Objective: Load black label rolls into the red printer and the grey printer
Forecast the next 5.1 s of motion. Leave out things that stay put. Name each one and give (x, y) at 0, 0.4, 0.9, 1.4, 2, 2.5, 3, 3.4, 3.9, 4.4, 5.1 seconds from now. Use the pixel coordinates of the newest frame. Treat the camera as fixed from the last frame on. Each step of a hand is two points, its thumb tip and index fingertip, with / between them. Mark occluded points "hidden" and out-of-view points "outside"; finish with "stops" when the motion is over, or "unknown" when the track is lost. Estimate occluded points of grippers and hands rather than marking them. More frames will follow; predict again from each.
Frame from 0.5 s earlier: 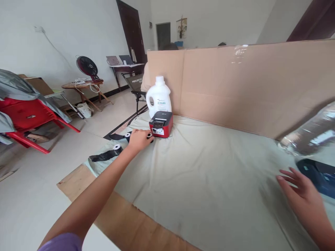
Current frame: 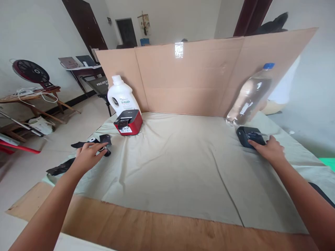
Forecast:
dark grey label printer: (242, 135) (244, 135) (183, 142) (183, 145) (182, 145) (182, 145) (179, 148) stops
left hand: (106, 149)/(109, 144) (130, 147)/(134, 139) (178, 156)/(175, 142) (175, 154)/(177, 142) (173, 154)/(176, 142) (170, 154)/(176, 142) (167, 152)/(174, 144) stops

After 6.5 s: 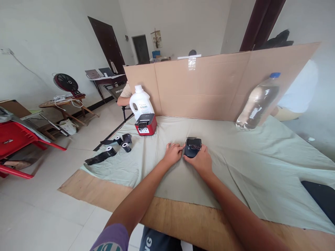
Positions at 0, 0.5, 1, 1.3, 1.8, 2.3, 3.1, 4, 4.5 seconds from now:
left hand: (180, 151)/(186, 147) (180, 150)/(186, 147) (180, 151)/(185, 151) (180, 150)/(187, 146) (184, 148)/(187, 142) (188, 137)/(188, 131) (191, 145)/(193, 144) (116, 159)/(113, 152) (129, 144)/(133, 140)

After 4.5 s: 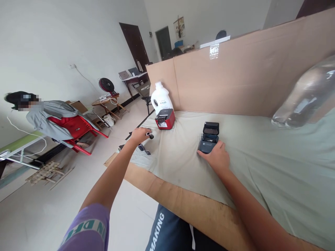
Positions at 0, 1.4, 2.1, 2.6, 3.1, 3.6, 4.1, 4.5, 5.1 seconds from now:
dark grey label printer: (209, 140) (209, 140) (210, 139) (211, 140) (211, 144) (210, 145) (214, 141) (283, 137) (300, 144)
black label roll with wide tail: (150, 135) (209, 144) (208, 145) (208, 148) (207, 157) (206, 157) (214, 158) (282, 152) (303, 159)
left hand: (149, 137)/(153, 133) (208, 159)/(208, 148) (210, 162)/(213, 152) (211, 163)/(214, 155) (211, 164)/(215, 156) (206, 156)/(207, 145) (217, 147)/(213, 138) (297, 143)/(284, 130) (318, 153)/(298, 135)
right hand: (199, 151)/(216, 143) (215, 136)/(211, 133) (215, 136)/(212, 133) (213, 136)/(220, 127) (213, 139)/(213, 130) (213, 139)/(215, 130) (230, 135)/(225, 132) (313, 129)/(298, 129) (334, 134)/(319, 134)

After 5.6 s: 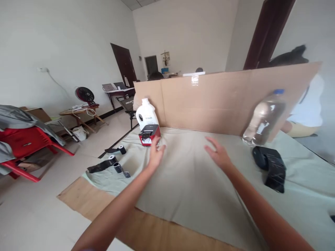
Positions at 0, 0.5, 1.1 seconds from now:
red label printer: (150, 135) (150, 137) (202, 159)
left hand: (164, 146)/(161, 138) (144, 135)/(145, 133) (190, 162)/(188, 151)
right hand: (205, 145)/(205, 137) (149, 142)/(157, 130) (201, 172)/(210, 154)

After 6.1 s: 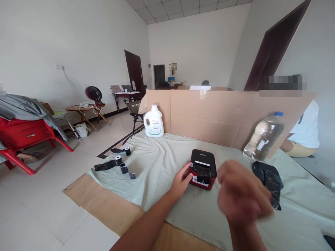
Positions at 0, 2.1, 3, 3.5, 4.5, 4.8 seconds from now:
red label printer: (203, 169) (202, 160) (197, 164) (199, 164) (203, 164) (203, 164)
thin black label roll: (125, 169) (125, 169) (123, 165) (185, 156) (201, 165) (202, 167)
black label roll with white core: (202, 172) (158, 141) (142, 153) stops
left hand: (192, 173)/(191, 163) (192, 168)/(195, 166) (189, 166)/(194, 163) unknown
right hand: (239, 174)/(219, 179) (154, 139)/(158, 137) (122, 168)/(120, 165) (184, 153)/(184, 151) (203, 162)/(198, 161) (204, 164)/(199, 162)

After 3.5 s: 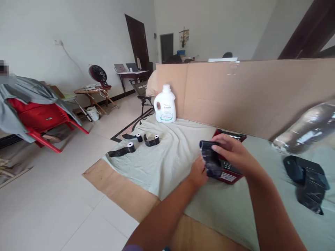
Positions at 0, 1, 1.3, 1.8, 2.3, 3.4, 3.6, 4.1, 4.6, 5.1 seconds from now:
thin black label roll: (209, 150) (222, 158) (223, 159) (221, 155) (225, 162) hidden hidden hidden hidden hidden
right hand: (209, 147)/(208, 144) (226, 154)/(219, 152) (227, 156)/(220, 154) (227, 154)/(221, 151) (229, 150)/(226, 152) (241, 161)/(232, 146) stops

